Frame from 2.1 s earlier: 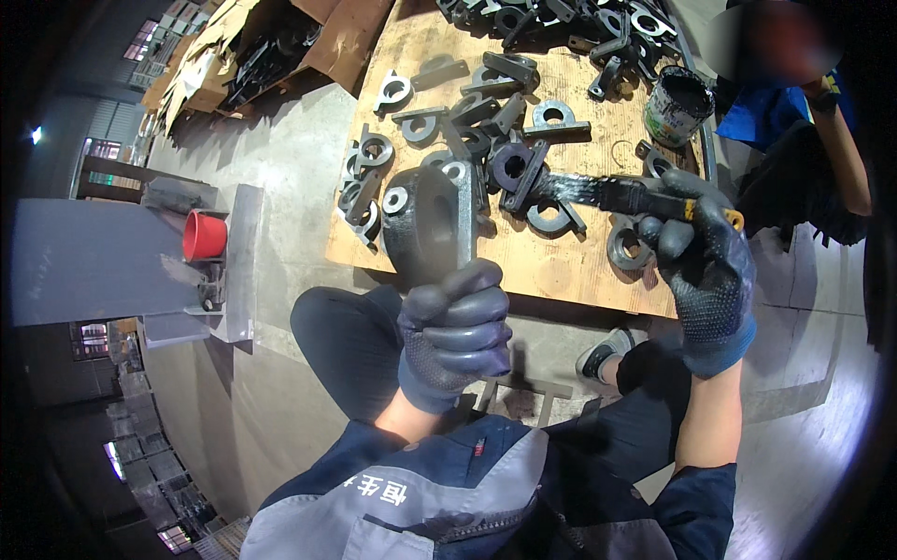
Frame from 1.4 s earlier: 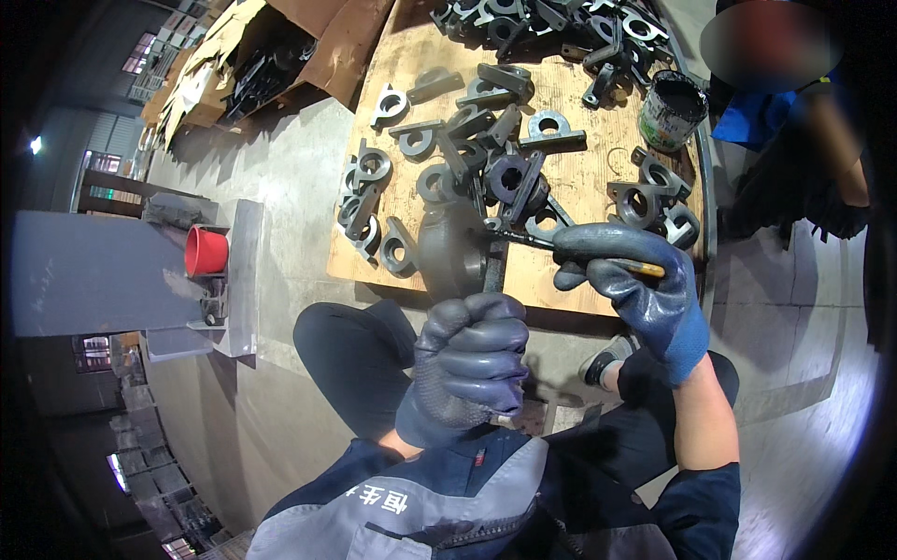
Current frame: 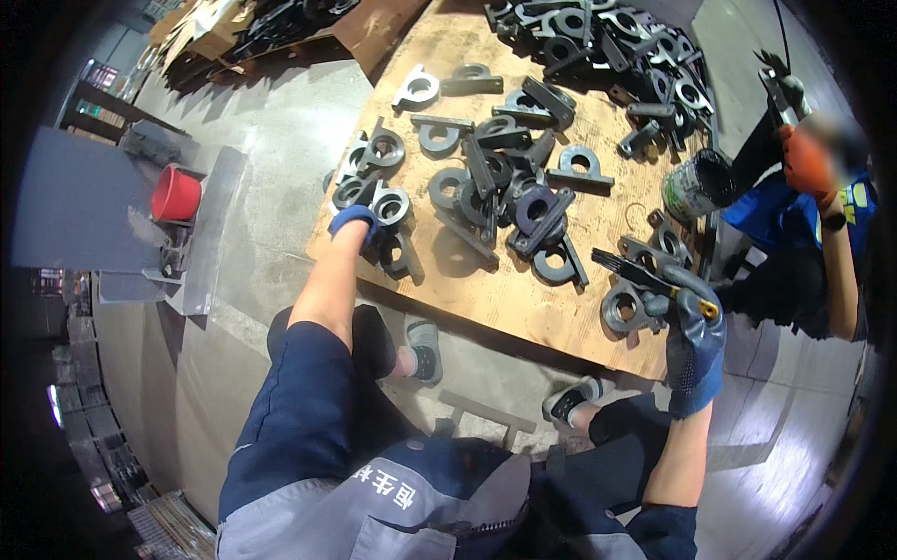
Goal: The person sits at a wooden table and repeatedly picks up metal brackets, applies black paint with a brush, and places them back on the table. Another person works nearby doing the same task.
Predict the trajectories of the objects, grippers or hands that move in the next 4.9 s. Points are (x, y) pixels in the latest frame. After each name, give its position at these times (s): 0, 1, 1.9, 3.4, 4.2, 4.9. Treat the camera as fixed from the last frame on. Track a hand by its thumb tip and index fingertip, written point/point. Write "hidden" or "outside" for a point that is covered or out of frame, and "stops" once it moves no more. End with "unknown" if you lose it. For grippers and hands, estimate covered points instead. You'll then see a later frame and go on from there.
paint brush with yellow-tipped handle: (652, 280) (652, 251) (645, 242) (664, 286) (691, 259) (702, 272)
metal ring bracket: (329, 181) (329, 181) (298, 189) hidden hidden (361, 195)
metal ring bracket: (416, 90) (416, 90) (416, 90) (419, 90) (434, 90) (519, 120)
left hand: (375, 219)/(369, 223) (318, 204)/(307, 197) (294, 199)/(301, 206) (408, 112)/(400, 105) (427, 144)/(450, 147) (508, 195)/(522, 151)
right hand: (686, 290)/(675, 272) (660, 268)/(671, 247) (644, 257)/(654, 234) (701, 298)/(686, 288) (691, 299)/(710, 271) (696, 302)/(718, 273)

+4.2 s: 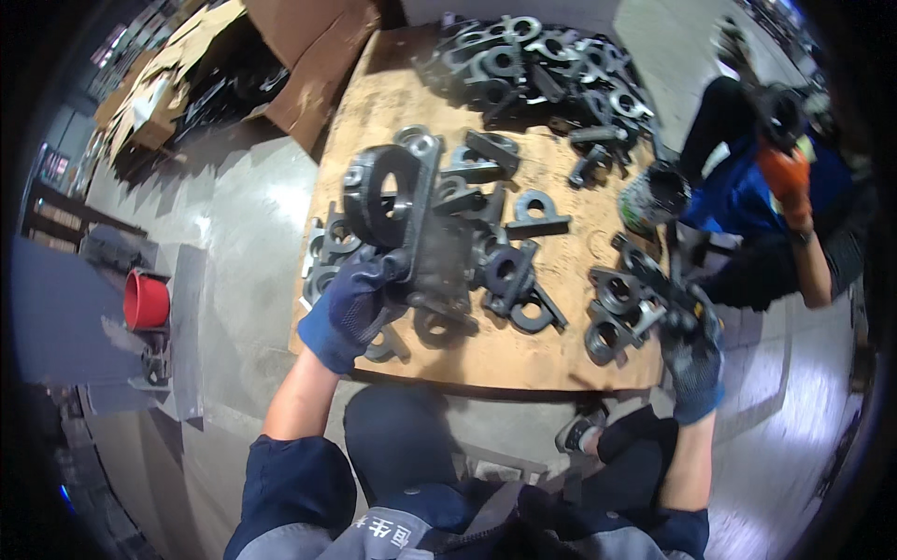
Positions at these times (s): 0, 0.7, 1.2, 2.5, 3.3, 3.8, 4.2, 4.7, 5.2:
paint brush with yellow-tipped handle: (664, 286) (677, 298) (641, 312) (634, 299) (596, 331) (637, 311) (702, 267) (681, 198) (684, 214)
metal ring bracket: (392, 199) (486, 233) (354, 173) (348, 184) stops
metal ring bracket: (394, 210) (394, 210) (394, 210) (400, 278) (606, 425) (607, 380) (577, 319) (511, 249) (500, 245)
left hand: (395, 250)/(416, 241) (485, 291)/(489, 240) (344, 195)/(339, 195) (365, 284)/(375, 281) (570, 417)/(581, 385) (610, 393)/(622, 348) (573, 358)/(589, 328) (519, 315)/(521, 271) (498, 316)/(520, 268)
right hand: (671, 323)/(684, 292) (677, 326)/(692, 294) (648, 334)/(657, 305) (647, 339)/(659, 300) (626, 337)/(607, 318) (664, 323)/(641, 300) (717, 275)/(707, 258) (681, 201)/(680, 194) (685, 221)/(682, 210)

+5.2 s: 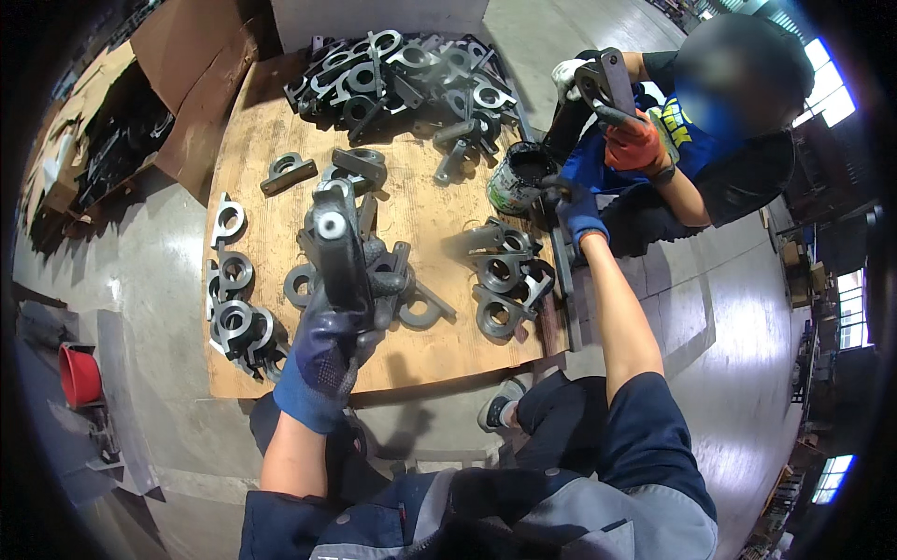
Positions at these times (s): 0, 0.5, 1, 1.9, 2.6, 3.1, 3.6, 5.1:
paint brush with yellow-tipped handle: (551, 186) (560, 198) (501, 244) (452, 346) (452, 350) (447, 329) (445, 314) (445, 324)
metal ring bracket: (339, 249) (314, 237) (260, 276) (276, 299) (270, 288) (279, 287) (288, 295) (292, 282)
left hand: (357, 313)/(374, 267) (336, 300)/(359, 283) (309, 362)/(319, 293) (314, 360)/(310, 312) (321, 358)/(312, 307) (333, 357)/(325, 305) (340, 374)/(331, 306) (335, 351)/(328, 320)
right hand: (552, 192)/(547, 183) (582, 200)/(568, 194) (578, 249)/(538, 228) (511, 332)/(456, 303) (492, 362)/(455, 320) (460, 362)/(459, 322) (495, 316)/(439, 287) (498, 313)/(431, 298)

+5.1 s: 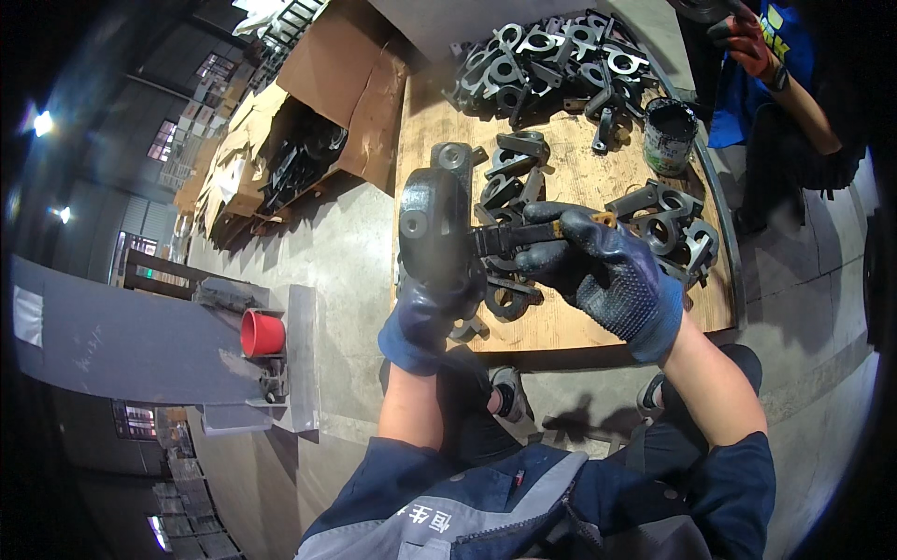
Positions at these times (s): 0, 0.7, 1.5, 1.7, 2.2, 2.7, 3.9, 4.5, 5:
paint brush with yellow-tipped handle: (540, 232) (603, 195) (553, 247) (580, 232) (621, 213) (627, 213) (635, 204) stops
metal ring bracket: (436, 217) (465, 213) (472, 227) (454, 224) (487, 308) (437, 240) stops
metal ring bracket: (509, 294) (509, 294) (509, 294) (509, 294) (509, 294) (509, 294) (507, 292) (523, 310) (526, 309)
left hand: (473, 275)/(469, 250) (467, 246)/(446, 217) (493, 262)/(449, 232) (474, 261)/(427, 234) (486, 333)/(477, 320) (445, 253)/(442, 258) (510, 304)/(504, 296) (527, 306)/(506, 292) (542, 328)/(542, 331)
right hand: (579, 217)/(534, 215) (666, 194)/(634, 182) (571, 235)/(561, 231) (608, 240)/(600, 216) (649, 257)/(654, 202) (652, 258)/(656, 202) (662, 259)/(671, 204) stops

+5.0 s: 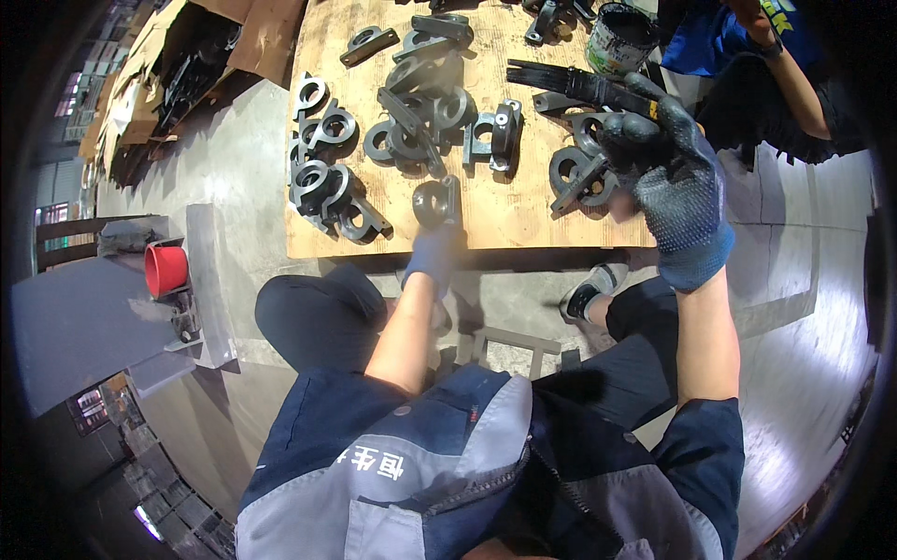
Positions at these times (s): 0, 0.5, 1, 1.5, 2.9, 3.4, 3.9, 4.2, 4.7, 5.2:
paint brush with yellow-tipped handle: (589, 88) (555, 135) (479, 184) (496, 212) (482, 159) (481, 153) (497, 175) (494, 175) (488, 160) (551, 57)
metal ring bracket: (437, 204) (366, 191) (288, 276) (316, 210) (330, 222) (333, 215) (333, 197) (315, 191) (354, 198) (494, 231)
left hand: (455, 225)/(455, 228) (420, 202)/(429, 194) (398, 199)/(388, 184) (394, 204)/(355, 154) (391, 185)/(356, 153) (385, 183)/(367, 160) (392, 176)/(379, 161) (376, 176)/(362, 157) (400, 177)/(383, 156) (434, 196)/(403, 166)
right hand: (623, 157)/(636, 96) (615, 135)/(584, 114) (564, 170)/(500, 151) (539, 202)/(481, 178) (566, 168)/(492, 138) (558, 170)/(483, 130) (565, 230)/(523, 139) (560, 219)/(514, 134) (570, 148)/(491, 131) (645, 92)/(586, 57)

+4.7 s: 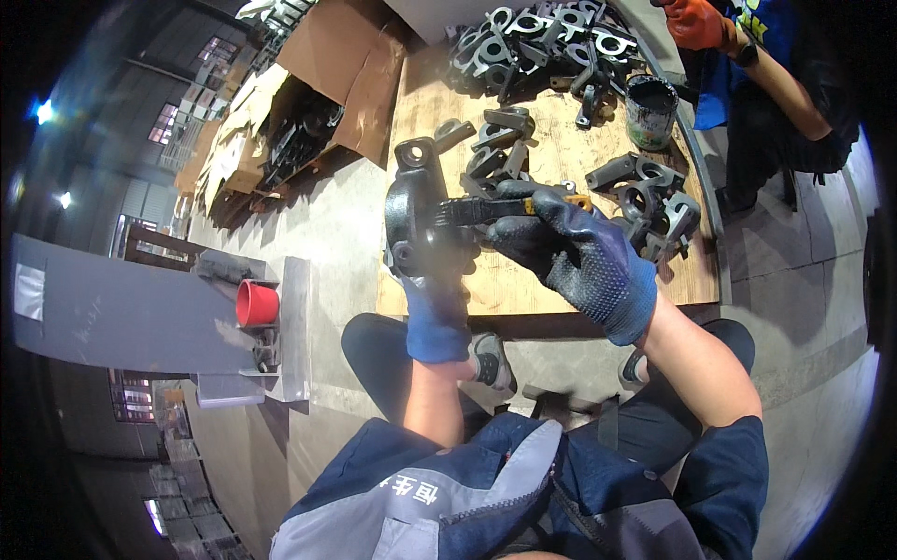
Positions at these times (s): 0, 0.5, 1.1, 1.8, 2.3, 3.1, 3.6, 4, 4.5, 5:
paint brush with yellow-tipped handle: (507, 209) (551, 136) (564, 180) (495, 231) (499, 251) (512, 244) (504, 251) (508, 248) (513, 256) (548, 190)
metal ring bracket: (419, 213) (498, 232) (571, 271) (416, 219) (442, 223) (451, 224) (452, 225) (454, 224) (459, 227) (454, 233)
left hand: (462, 232)/(452, 218) (489, 249)/(465, 225) (552, 318)/(541, 294) (431, 263)/(415, 249) (450, 284)/(434, 257) (455, 287)/(440, 253) (458, 287)/(442, 252) (457, 290)/(442, 258) (458, 289)/(450, 265) (469, 300)/(469, 292)
right hand: (556, 194)/(511, 191) (618, 145)/(577, 130) (586, 173)/(558, 168) (536, 234)/(509, 216) (516, 262)/(497, 243) (514, 258)/(497, 231) (515, 262)/(497, 237) (517, 268)/(497, 237) (532, 278)/(484, 245) (589, 181)/(568, 169)

